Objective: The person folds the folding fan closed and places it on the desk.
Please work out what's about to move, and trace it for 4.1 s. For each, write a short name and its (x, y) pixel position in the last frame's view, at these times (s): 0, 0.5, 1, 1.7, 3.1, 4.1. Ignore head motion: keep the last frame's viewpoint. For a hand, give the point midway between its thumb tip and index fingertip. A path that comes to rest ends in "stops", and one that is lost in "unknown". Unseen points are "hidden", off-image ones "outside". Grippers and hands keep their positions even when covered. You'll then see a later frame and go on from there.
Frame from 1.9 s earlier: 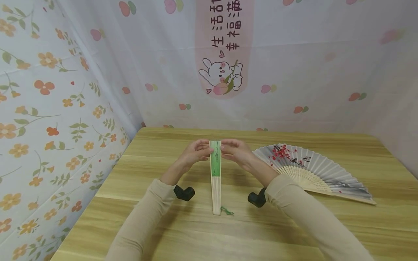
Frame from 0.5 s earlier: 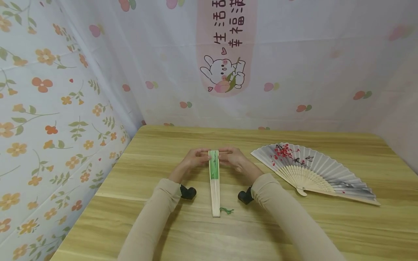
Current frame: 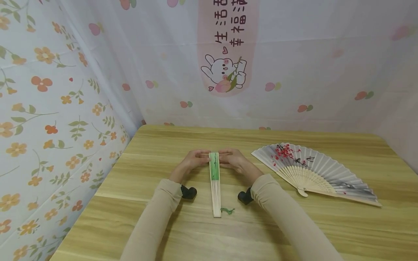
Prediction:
left hand: (213, 156) (212, 157) (212, 158) (212, 158) (245, 158) (260, 154)
right hand: (221, 156) (221, 156) (221, 157) (220, 157) (268, 161) (354, 176)

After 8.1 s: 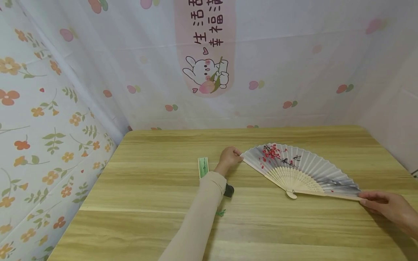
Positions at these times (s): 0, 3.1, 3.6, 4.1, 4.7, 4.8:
white folding fan with red blossoms: (294, 169) (293, 172) (291, 168) (282, 163) (265, 158) (262, 160)
left hand: (244, 157) (242, 158) (240, 157) (229, 155) (208, 161) (206, 161)

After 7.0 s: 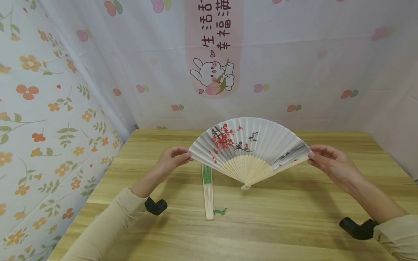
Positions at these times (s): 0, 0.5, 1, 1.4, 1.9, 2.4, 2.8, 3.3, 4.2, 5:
white folding fan with red blossoms: (248, 152) (249, 156) (252, 160) (256, 164) (256, 164) (256, 165) (256, 166) (256, 167) (253, 169) (254, 170)
left hand: (192, 154) (196, 154) (202, 154) (208, 155) (210, 153) (213, 150) (215, 149) (219, 148) (223, 143) (230, 142)
right hand: (312, 153) (311, 151) (311, 150) (311, 149) (309, 149) (306, 149) (304, 149) (303, 150) (293, 148) (286, 147)

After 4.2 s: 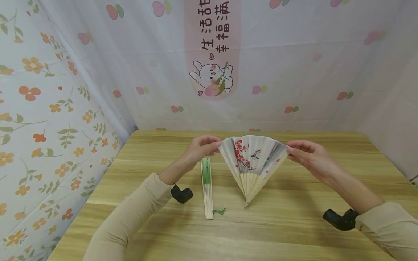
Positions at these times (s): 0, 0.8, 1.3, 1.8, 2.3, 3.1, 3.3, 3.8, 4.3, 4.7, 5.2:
left hand: (222, 143) (228, 142) (231, 142) (235, 141) (237, 141) (239, 141) (239, 142) (240, 141) (240, 144) stops
right hand: (290, 149) (284, 148) (279, 147) (275, 147) (271, 147) (266, 147) stops

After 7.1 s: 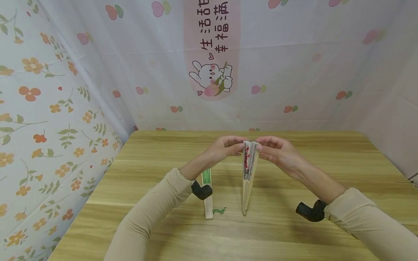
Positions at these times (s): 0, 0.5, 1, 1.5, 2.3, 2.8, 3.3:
left hand: (249, 144) (249, 146) (249, 146) (249, 147) (249, 159) (249, 158) (248, 155)

